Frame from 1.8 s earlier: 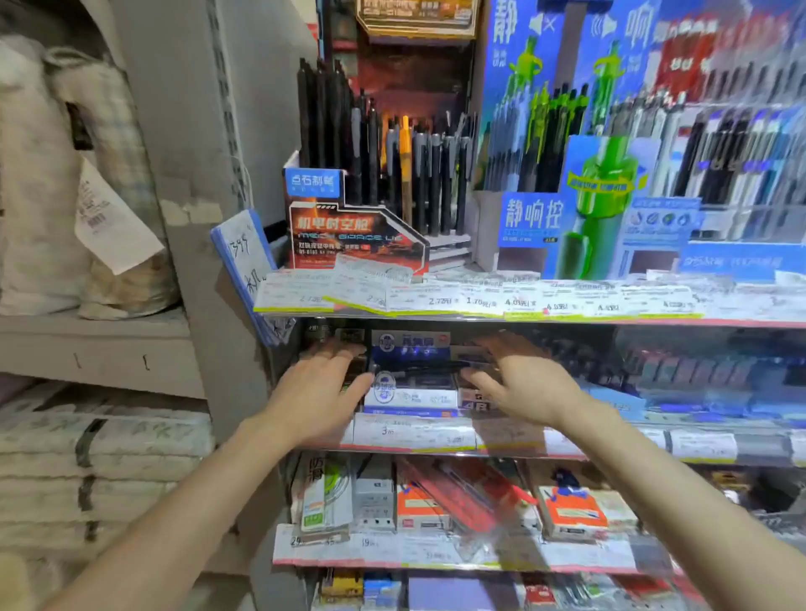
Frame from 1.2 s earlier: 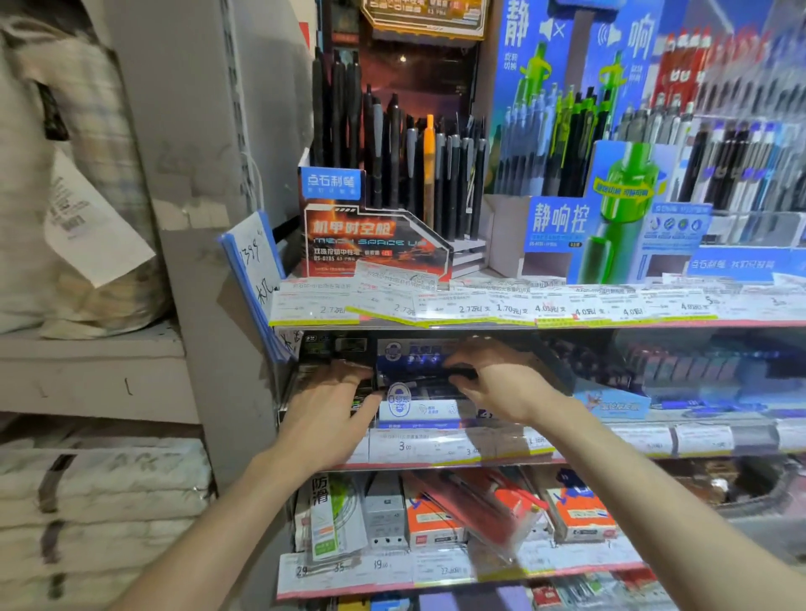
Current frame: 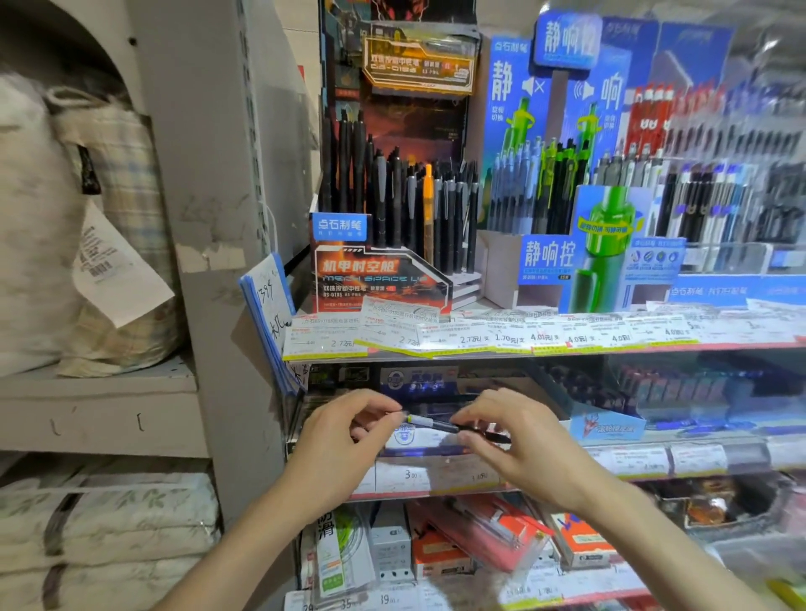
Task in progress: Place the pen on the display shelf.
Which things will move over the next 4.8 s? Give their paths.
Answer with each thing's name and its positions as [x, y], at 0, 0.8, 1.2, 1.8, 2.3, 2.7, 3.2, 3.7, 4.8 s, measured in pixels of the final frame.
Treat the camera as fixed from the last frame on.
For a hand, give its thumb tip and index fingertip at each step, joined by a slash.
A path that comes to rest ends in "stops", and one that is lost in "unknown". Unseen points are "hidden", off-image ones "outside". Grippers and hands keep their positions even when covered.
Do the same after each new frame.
black pen with gray clip: [451, 428] [452, 278] [481, 237] [474, 232] [459, 244] [458, 247] [455, 250] [462, 225] [462, 225]
left hand: [398, 413]/[404, 413] [415, 217]/[424, 217] [410, 254]/[416, 232] [411, 265]/[420, 251] [409, 268]/[419, 251] [409, 267]/[420, 249] [408, 267]/[419, 249] [404, 286]/[408, 259] [364, 442]/[364, 418]
right hand: [457, 433]/[452, 424] [433, 260]/[431, 251] [469, 195]/[471, 180] [459, 190]/[463, 173] [440, 210]/[448, 201] [441, 213]/[443, 201] [433, 227]/[445, 219] [448, 263]/[461, 233] [502, 432]/[506, 427]

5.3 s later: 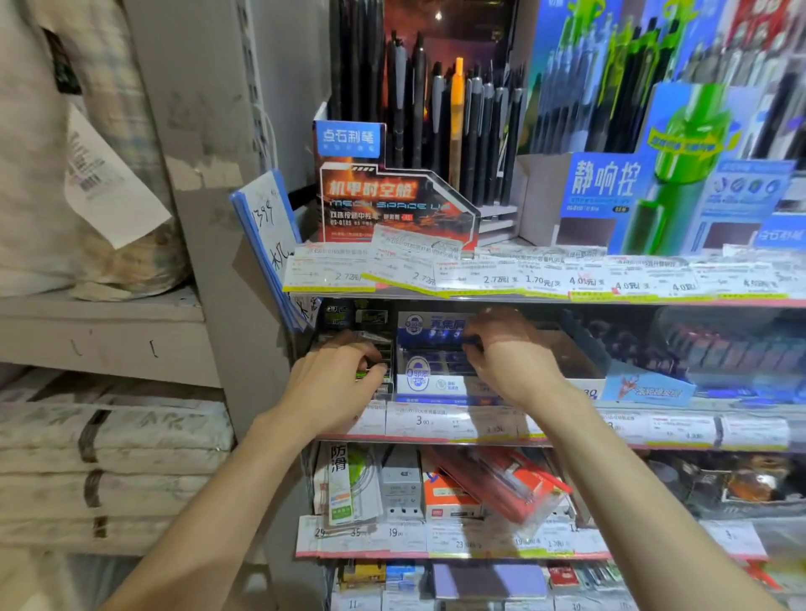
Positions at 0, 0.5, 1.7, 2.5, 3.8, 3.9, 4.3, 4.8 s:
black pen with gray clip: [451, 340] [453, 347] [438, 281] [510, 133] [507, 146] stops
left hand: [383, 361]/[384, 353] [383, 352]/[379, 332] [406, 251]/[418, 249] [423, 195]/[439, 164] [413, 198]/[437, 161] [413, 198]/[437, 161] [418, 198]/[437, 162] [413, 231]/[427, 192]
right hand: [468, 342]/[465, 337] [469, 350]/[461, 349] [450, 290]/[441, 273] [514, 85]/[520, 82] [495, 132]/[499, 148] [494, 133]/[499, 152] [490, 134]/[495, 146] [478, 218]/[500, 177]

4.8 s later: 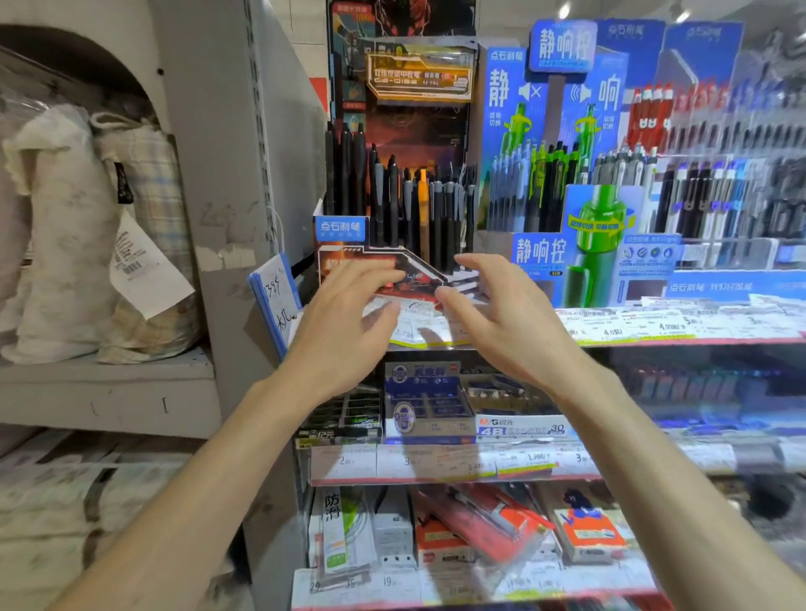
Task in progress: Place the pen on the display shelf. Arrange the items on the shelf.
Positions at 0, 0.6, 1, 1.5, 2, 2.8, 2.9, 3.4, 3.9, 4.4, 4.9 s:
small blue eraser: hidden [510, 387] [510, 387] [510, 387] [509, 380] [437, 394] [433, 394] [434, 408] [436, 415] [450, 414] [450, 414]
left hand: [393, 300]/[403, 269] [411, 540]/[404, 504] [400, 535]/[403, 508] [400, 435]/[403, 414] [402, 433]/[393, 413] [400, 433]/[391, 414] [399, 431]/[391, 413] [397, 433]/[388, 417] [399, 431]/[390, 416] [427, 416]/[414, 409] [428, 415]/[416, 417]
right hand: [442, 289]/[458, 256] [515, 547]/[512, 511] [504, 541]/[502, 521] [503, 429]/[504, 421] [509, 386]/[502, 376] [439, 397]/[439, 388] [439, 404]/[432, 392] [442, 410]/[425, 405] [447, 412]/[437, 412] [508, 381]/[502, 380] [503, 413]/[494, 414]

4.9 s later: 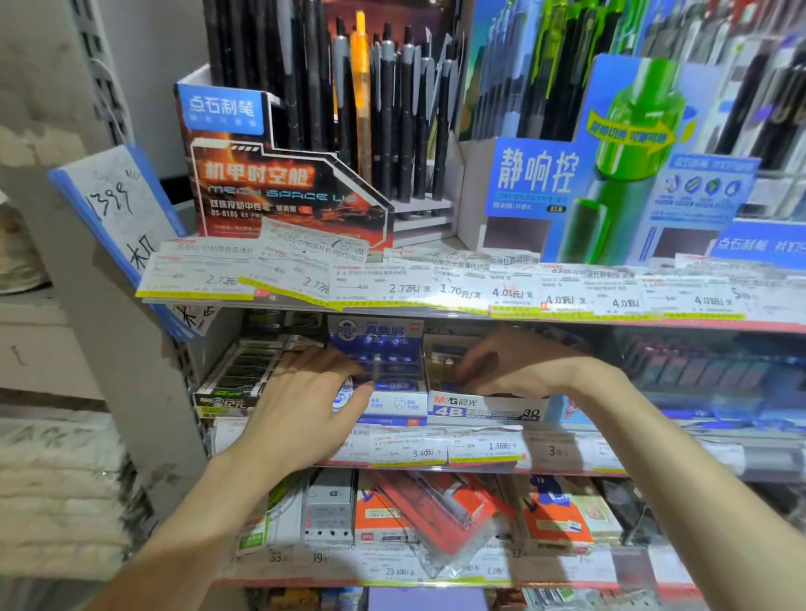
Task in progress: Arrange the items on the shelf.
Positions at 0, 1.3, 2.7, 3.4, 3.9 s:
small blue eraser: [453, 358] [391, 374] [396, 372] hidden hidden
small blue eraser: hidden hidden [453, 356] [386, 362] [383, 361]
left hand: [366, 385]/[358, 383] [354, 386]/[328, 395] [375, 384]/[368, 374] [352, 389]/[336, 377] [353, 389]/[335, 380]
right hand: [465, 387]/[454, 387] [390, 378]/[393, 384] [465, 358]/[460, 355] [399, 357]/[390, 358] [391, 364]/[389, 371]

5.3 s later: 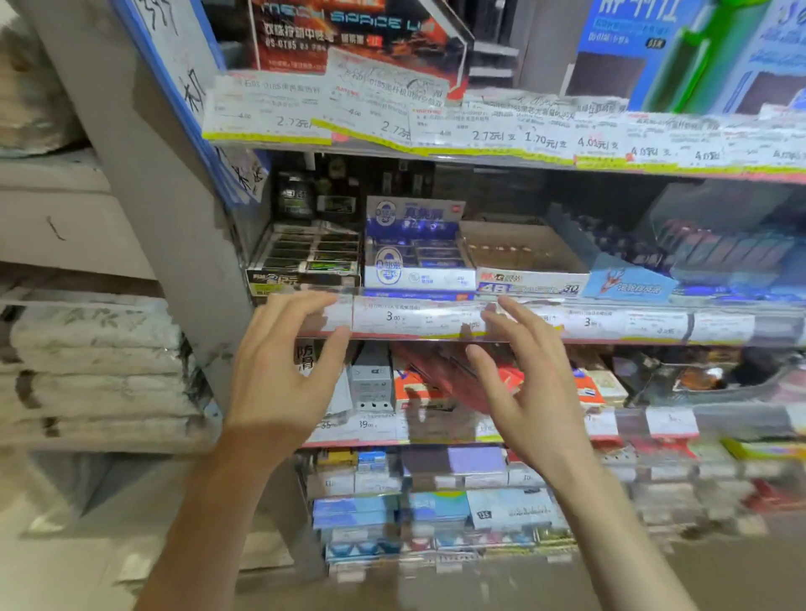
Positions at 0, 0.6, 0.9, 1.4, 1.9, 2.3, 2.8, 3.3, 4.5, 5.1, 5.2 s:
green and white ruler set pack: [325, 378] [325, 378] [317, 379] [325, 390] [440, 412] [610, 449] [663, 525] [608, 480] [569, 448] stops
left hand: [339, 327]/[338, 300] [290, 407]/[289, 392] [303, 389]/[295, 379] [313, 413]/[302, 382] [426, 442]/[416, 407] [614, 482]/[582, 452] [654, 547]/[644, 537] [614, 515]/[585, 479] [574, 458]/[555, 439] [570, 458]/[548, 437] [569, 458]/[546, 434]
right hand: [477, 351]/[486, 319] [417, 398]/[419, 391] [355, 376]/[360, 374] [362, 401]/[361, 376] [478, 441]/[474, 408] [641, 482]/[636, 448] [705, 565]/[695, 539] [639, 510]/[627, 491] [588, 464]/[582, 449] stops

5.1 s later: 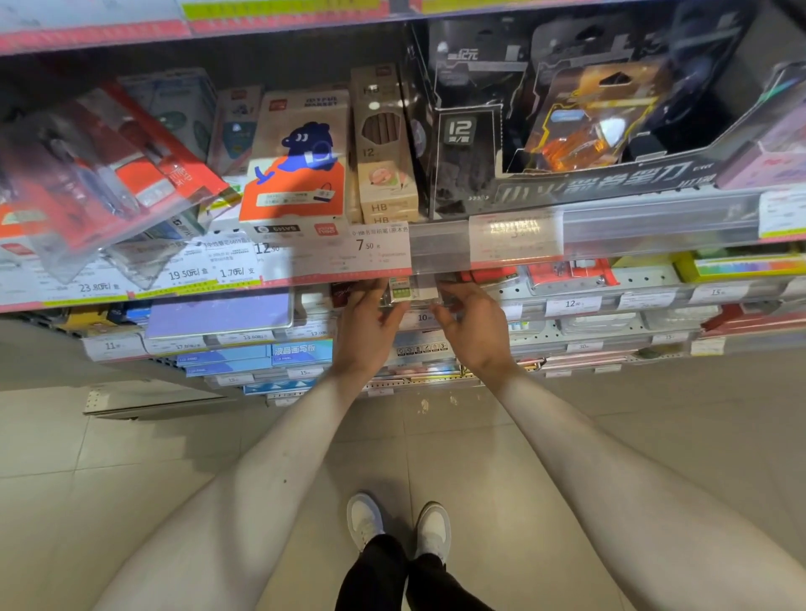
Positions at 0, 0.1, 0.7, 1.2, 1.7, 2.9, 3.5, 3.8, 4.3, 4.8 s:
red compass packs: [101, 174] [101, 174] [101, 174] [101, 174] [101, 174] [93, 280] [320, 352] [450, 357] [525, 374] [520, 329]
left hand: [407, 300]/[389, 272] [406, 300]/[387, 269] [385, 323]/[377, 301] [231, 376]/[234, 356] [20, 241]/[63, 272] [21, 347]/[11, 339] [277, 409]/[265, 402] [424, 413]/[417, 405] [514, 406]/[492, 401] [500, 355]/[491, 328]
right hand: [433, 304]/[436, 289] [433, 302]/[438, 288] [433, 324]/[452, 302] [350, 367]/[354, 345] [168, 255]/[178, 223] [131, 312]/[130, 320] [376, 389]/[376, 401] [520, 399]/[540, 406] [581, 420]/[579, 411] [561, 381]/[557, 324]

